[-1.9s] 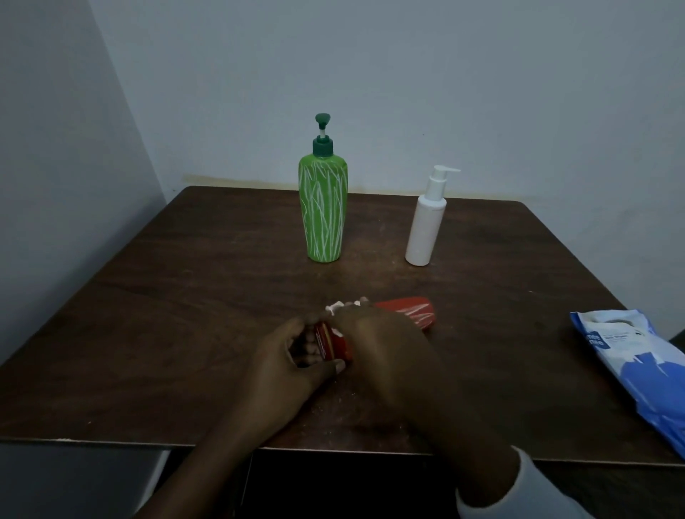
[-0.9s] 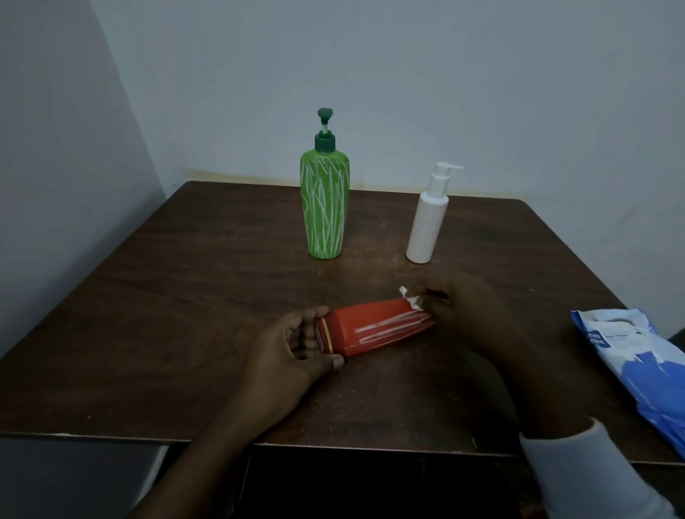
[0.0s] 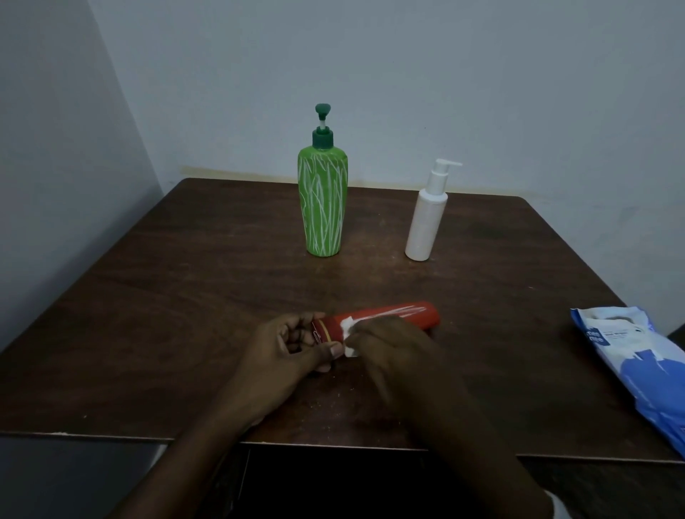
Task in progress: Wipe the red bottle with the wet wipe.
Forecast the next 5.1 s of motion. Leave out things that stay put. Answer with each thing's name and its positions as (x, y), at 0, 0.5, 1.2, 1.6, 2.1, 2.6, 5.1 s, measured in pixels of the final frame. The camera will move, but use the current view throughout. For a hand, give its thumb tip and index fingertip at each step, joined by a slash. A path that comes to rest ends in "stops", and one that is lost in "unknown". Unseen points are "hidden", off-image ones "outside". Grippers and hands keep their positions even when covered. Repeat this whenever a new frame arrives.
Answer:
red bottle: (379, 316) (371, 329) (389, 316) (383, 322) (388, 323) (371, 338) (371, 327)
white wet wipe: (350, 334) (389, 309) (338, 319) (352, 337) (343, 326) (382, 307) (402, 315)
left hand: (337, 348)/(327, 315) (347, 359)/(331, 315) (344, 363)/(332, 322) (347, 361)/(330, 315) (347, 364)/(334, 318) (350, 375)/(336, 323) (334, 338)/(330, 331)
right hand: (359, 377)/(348, 348) (398, 327)/(387, 315) (350, 337)/(331, 296) (365, 367)/(341, 319) (356, 357)/(334, 313) (389, 317)/(382, 300) (413, 329)/(397, 307)

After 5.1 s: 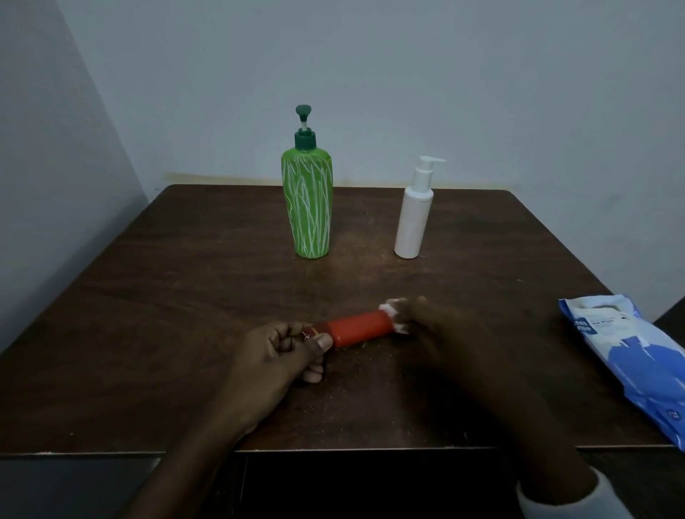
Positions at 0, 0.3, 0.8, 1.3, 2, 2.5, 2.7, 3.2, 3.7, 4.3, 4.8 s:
red bottle: (361, 327) (358, 327) (383, 317) (342, 347) (354, 342) (396, 321) (364, 336) (350, 345) (373, 330) (384, 297) (383, 298)
white wet wipe: (392, 314) (382, 311) (320, 324) (331, 322) (357, 317) (325, 330) (391, 309) (340, 321) (418, 308) (417, 250) (412, 256)
left hand: (324, 340)/(320, 333) (325, 338)/(319, 331) (325, 341)/(320, 329) (335, 371)/(321, 329) (334, 377)/(322, 329) (332, 377)/(321, 337) (335, 374)/(324, 325) (333, 375)/(322, 330) (330, 360)/(326, 305) (381, 293)/(361, 228) (385, 307)/(376, 274)
right hand: (402, 327)/(386, 306) (394, 326)/(376, 304) (341, 338)/(315, 313) (337, 339)/(329, 308) (374, 333)/(360, 305) (347, 334)/(336, 311) (406, 315)/(393, 302) (359, 344)/(332, 292) (432, 312)/(423, 302) (422, 251)/(416, 227) (418, 262)/(416, 241)

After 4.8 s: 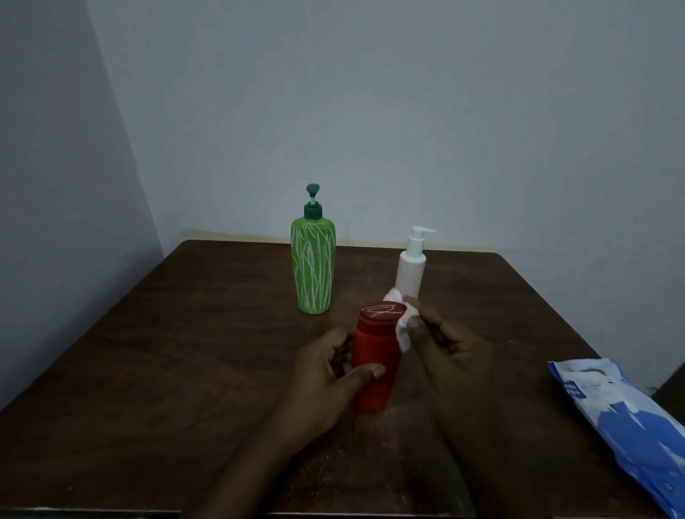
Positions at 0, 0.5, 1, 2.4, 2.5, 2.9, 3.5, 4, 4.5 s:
red bottle: (378, 356) (372, 356) (365, 363) (377, 349) (385, 356) (379, 360) (387, 365) (370, 356) (391, 357)
white wet wipe: (404, 319) (359, 304) (343, 305) (415, 268) (385, 272) (400, 285) (387, 287) (439, 283) (407, 297)
left hand: (380, 365)/(372, 333) (375, 364)/(370, 331) (374, 362)/(371, 325) (406, 359)/(391, 304) (418, 366)/(406, 309) (406, 368)/(393, 311) (417, 357)/(410, 319) (410, 369)/(385, 331) (425, 369)/(402, 313)
right hand: (409, 324)/(407, 306) (377, 339)/(362, 305) (361, 341)/(344, 311) (424, 274)/(418, 250) (398, 282)/(388, 260) (408, 291)/(401, 268) (397, 291)/(386, 271) (451, 290)/(449, 265) (414, 314)/(412, 278)

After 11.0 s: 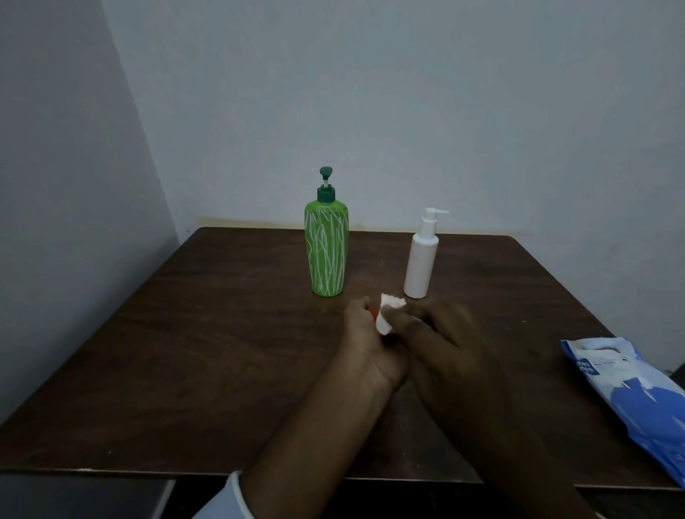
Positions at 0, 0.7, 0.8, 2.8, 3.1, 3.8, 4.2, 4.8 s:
red bottle: (374, 314) (385, 318) (387, 319) (395, 331) (394, 329) (392, 324) (393, 286) (387, 300)
white wet wipe: (389, 312) (408, 312) (418, 327) (457, 285) (432, 316) (372, 390) (446, 345) (429, 354)
left hand: (376, 298)/(413, 305) (385, 290)/(419, 311) (375, 283)/(389, 307) (390, 287)/(427, 304) unknown
right hand: (405, 333)/(390, 314) (419, 337)/(408, 315) (426, 350)/(419, 319) (472, 309)/(468, 277) unknown

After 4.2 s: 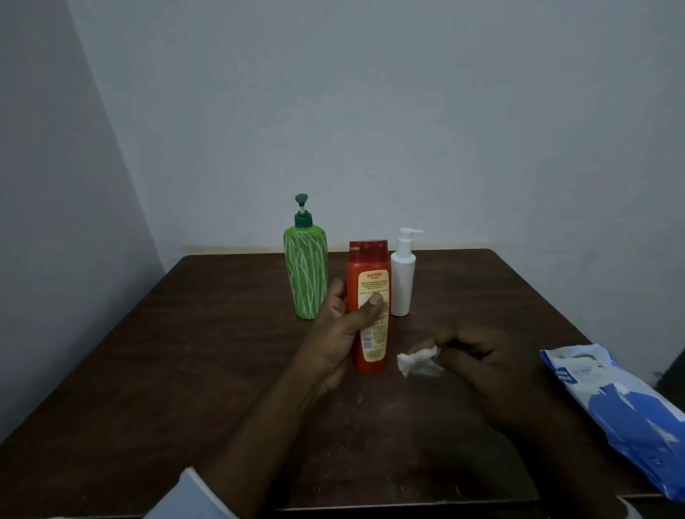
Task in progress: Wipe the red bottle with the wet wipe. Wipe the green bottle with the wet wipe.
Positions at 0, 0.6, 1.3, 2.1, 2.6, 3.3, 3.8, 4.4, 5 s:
red bottle: (369, 306) (366, 321) (362, 308) (358, 280) (357, 273) stops
white wet wipe: (418, 363) (408, 372) (403, 338) (409, 341) (407, 342) (412, 333) (411, 316) (411, 309) (415, 318)
green pump bottle: (306, 268) (306, 268) (306, 268) (306, 268) (306, 268) (306, 268) (306, 268) (305, 268) (369, 374)
left hand: (385, 305)/(373, 280) (375, 335)/(368, 306) (369, 350)/(361, 315) (363, 319)/(351, 295) (359, 311)/(345, 294) (359, 311)/(338, 292) (326, 257)/(315, 244) (321, 224)/(284, 169) (299, 392)/(292, 382)
right hand: (432, 349)/(425, 352) (415, 359)/(410, 363) (408, 336)/(405, 338) (412, 325)/(407, 339) (409, 325)/(402, 328) (414, 319)/(408, 320) (413, 315)/(405, 299) (418, 309)/(413, 296) (426, 317)/(417, 299)

